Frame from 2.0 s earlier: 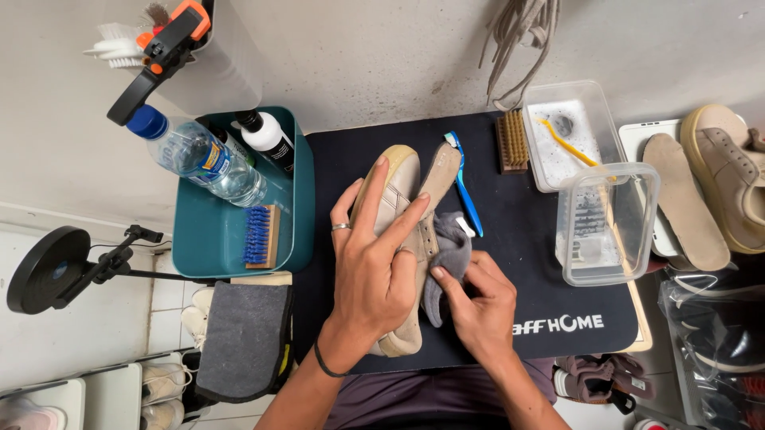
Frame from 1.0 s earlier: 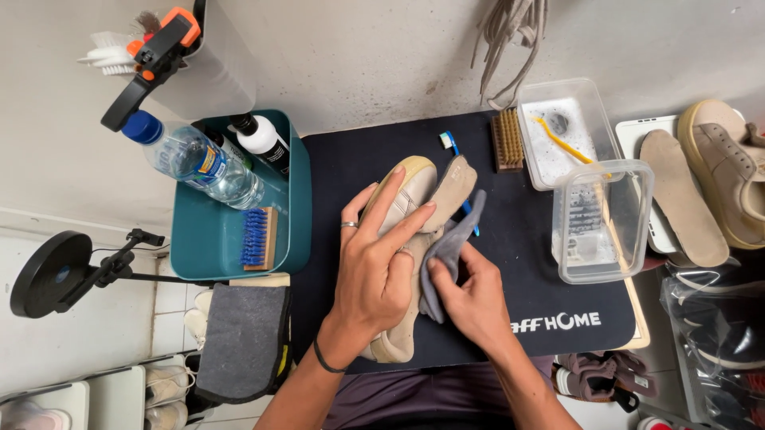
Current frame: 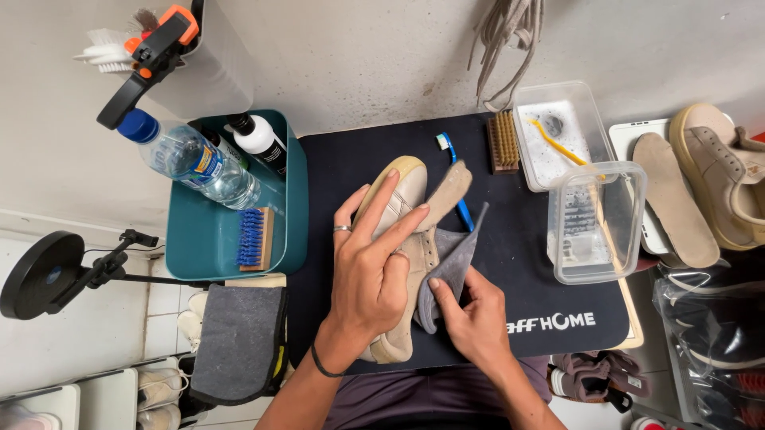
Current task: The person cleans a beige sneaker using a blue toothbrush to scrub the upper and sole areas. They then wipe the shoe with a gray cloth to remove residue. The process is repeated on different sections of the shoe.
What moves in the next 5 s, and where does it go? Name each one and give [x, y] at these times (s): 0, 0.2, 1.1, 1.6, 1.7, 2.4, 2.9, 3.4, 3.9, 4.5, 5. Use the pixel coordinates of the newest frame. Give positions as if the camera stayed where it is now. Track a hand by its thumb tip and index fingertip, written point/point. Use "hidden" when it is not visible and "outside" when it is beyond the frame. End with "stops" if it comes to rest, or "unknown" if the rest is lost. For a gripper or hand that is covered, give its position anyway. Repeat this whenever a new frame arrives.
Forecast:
beige sneaker: [400, 257] [400, 258] [394, 251] [391, 252] [391, 252] [379, 257] [378, 252] stops
gray cloth: [449, 265] [454, 265] [451, 261] [450, 256] [446, 258] [468, 255] [456, 291] [448, 291] [464, 281] [453, 303] [453, 302]
left hand: [392, 250]/[428, 209] [389, 251]/[426, 210] [391, 251]/[422, 204] [392, 250]/[423, 206] [395, 249]/[426, 206] [355, 238]/[390, 202] [352, 239]/[384, 198] [349, 238]/[380, 199] [358, 242]/[389, 198] [376, 243]/[400, 197] [375, 239]/[397, 197]
right hand: [435, 281]/[445, 294] [446, 273]/[459, 299] [434, 282]/[433, 272] [440, 267]/[437, 262] [428, 261]/[429, 256] [503, 268]/[486, 250] [466, 266]/[456, 282] [455, 282]/[477, 279] [442, 271]/[458, 257] [421, 260]/[425, 273] [435, 257]/[432, 279]

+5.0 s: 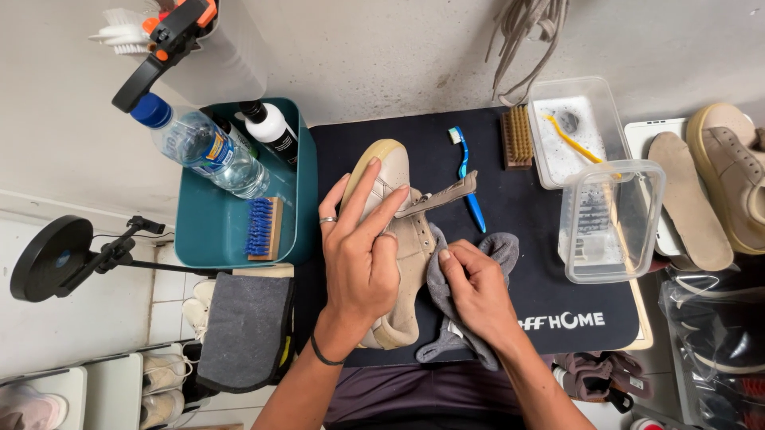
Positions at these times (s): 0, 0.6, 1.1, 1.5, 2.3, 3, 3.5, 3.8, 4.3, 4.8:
beige sneaker: [390, 244] [388, 244] [389, 248] [390, 249] [395, 253] [388, 256] [393, 255] [389, 255] [381, 257] [370, 257]
gray cloth: [460, 299] [461, 299] [458, 295] [462, 295] [466, 295] [467, 296] [473, 297] [473, 300] [496, 254] [404, 136]
left hand: [385, 233]/[409, 191] [383, 235]/[406, 190] [388, 240]/[412, 196] [387, 239]/[413, 196] [390, 233]/[416, 196] [386, 225]/[412, 195] [377, 217]/[412, 197] [371, 220]/[401, 195] [379, 257]/[387, 180] [387, 276]/[399, 199]
right hand: [444, 253]/[440, 275] [437, 261]/[434, 272] [442, 241]/[435, 255] [437, 234]/[440, 261] [433, 233]/[444, 258] [424, 264]/[421, 255] [437, 298]/[435, 289] [462, 305]/[464, 289] [479, 266]/[500, 219] [428, 164]/[461, 109]

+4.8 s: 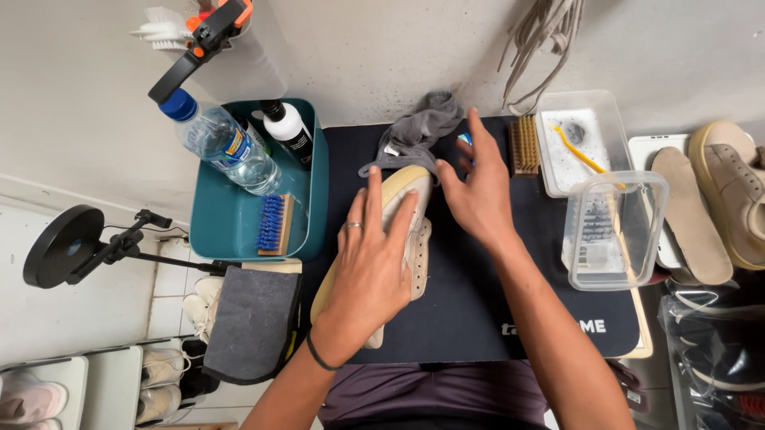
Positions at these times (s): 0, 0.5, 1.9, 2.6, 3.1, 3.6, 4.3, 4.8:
beige sneaker: [382, 251] [395, 241] [437, 230] [472, 232] [470, 235] [468, 233] [464, 230] [460, 226]
blue toothbrush: [465, 141] [465, 141] [610, 276] [643, 299] [643, 301] [579, 301] [531, 283] [518, 291]
left hand: [397, 270]/[413, 196] [396, 279]/[420, 201] [402, 254]/[466, 206] [430, 252]/[509, 211] [436, 260]/[509, 212] [434, 255]/[506, 208] [444, 261]/[504, 205] [443, 262]/[497, 199]
right hand: [442, 164]/[475, 113] [435, 247]/[444, 234] [607, 322]/[622, 318] [642, 333]/[637, 318] [644, 338]/[640, 320] [587, 336]/[574, 318] [543, 323]/[537, 289] [533, 327]/[520, 298]

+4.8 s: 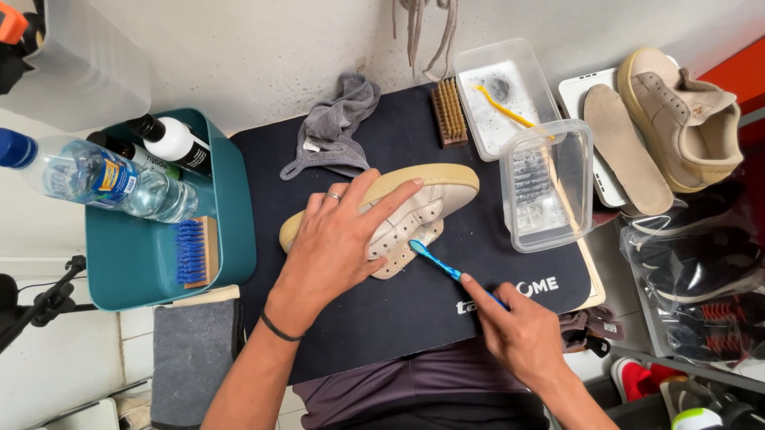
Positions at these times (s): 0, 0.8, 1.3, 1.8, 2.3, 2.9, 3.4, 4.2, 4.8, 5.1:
blue toothbrush: [458, 275] [459, 264] [452, 270] [474, 250] [453, 263] [468, 255] [470, 255] [452, 268] [440, 278] [461, 260]
left hand: [380, 258]/[415, 183] [375, 258]/[405, 159] [376, 258]/[402, 154] [373, 256]/[403, 155] [372, 257]/[404, 156] [373, 257]/[403, 156] [374, 259]/[405, 158] stops
right hand: [487, 302]/[468, 277] [488, 293]/[471, 268] [485, 296]/[463, 274] [501, 282]/[488, 254] [483, 294]/[465, 267] [497, 289]/[484, 256] [499, 289]/[482, 258] [484, 295]/[464, 270] [475, 307]/[451, 281] [492, 290]/[474, 261]

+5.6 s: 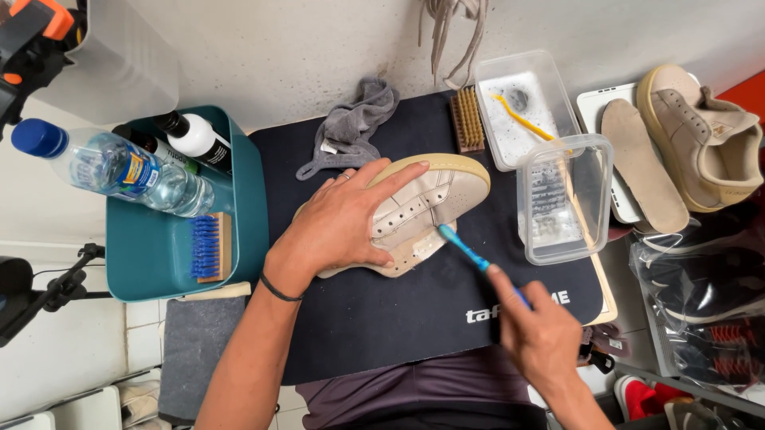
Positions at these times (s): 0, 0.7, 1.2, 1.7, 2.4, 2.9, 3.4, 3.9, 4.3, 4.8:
beige sneaker: [399, 215] [398, 216] [397, 216] [397, 215] [397, 216] [397, 217] [366, 255] [401, 281] [407, 283] [410, 281]
blue toothbrush: [483, 264] [473, 272] [460, 281] [472, 270] [480, 268] [488, 263] [480, 285] [506, 309] [507, 311] [491, 310]
left hand: [387, 267]/[423, 165] [387, 269]/[421, 166] [387, 268]/[421, 167] [387, 269]/[421, 168] [385, 269]/[422, 168] [385, 268]/[422, 169] [355, 293]/[394, 209] [386, 306]/[443, 240] [394, 312]/[448, 248] [412, 309]/[449, 250]
right hand: [514, 299]/[496, 267] [502, 304]/[484, 276] [493, 312]/[470, 283] [503, 301]/[486, 272] [508, 303]/[493, 270] [517, 296]/[504, 267] [516, 301]/[500, 288] [530, 321]/[533, 318] [531, 316]/[535, 318] [512, 312]/[516, 316]

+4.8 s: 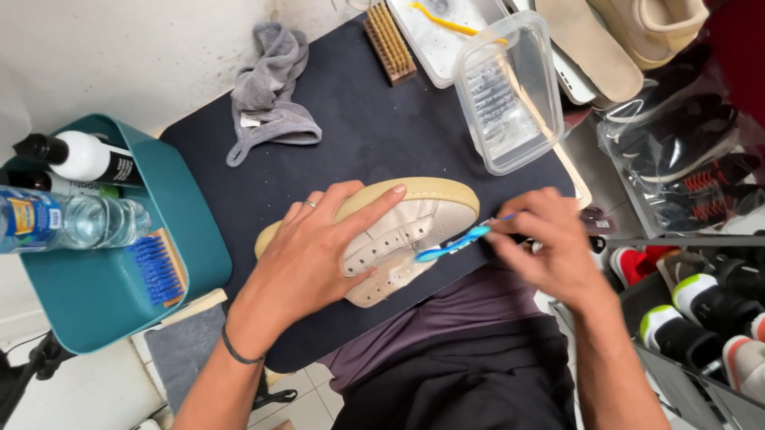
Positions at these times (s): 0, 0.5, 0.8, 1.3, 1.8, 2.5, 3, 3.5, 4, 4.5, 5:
beige sneaker: [373, 236] [377, 235] [383, 231] [387, 228] [385, 231] [380, 230] [381, 228] [377, 226] [361, 211] stops
blue toothbrush: [466, 238] [455, 246] [456, 243] [466, 242] [476, 238] [472, 244] [455, 253] [479, 235] [465, 219] [479, 209] [471, 215]
left hand: [385, 263]/[401, 192] [387, 265]/[404, 194] [379, 262]/[403, 193] [369, 274]/[404, 196] [365, 273]/[402, 195] [367, 273]/[399, 193] [380, 267]/[397, 191] [357, 270]/[392, 188] [349, 266]/[370, 173] [354, 262]/[368, 168] [358, 260]/[368, 165]
right hand: [486, 234]/[492, 236] [479, 242]/[483, 247] [479, 239]/[486, 245] [488, 238]/[497, 246] [501, 238]/[507, 241] [496, 244]/[502, 250] [477, 253]/[485, 255] [502, 235]/[509, 237] [488, 221]/[492, 226] [502, 211]/[510, 218] [494, 216]/[499, 221]

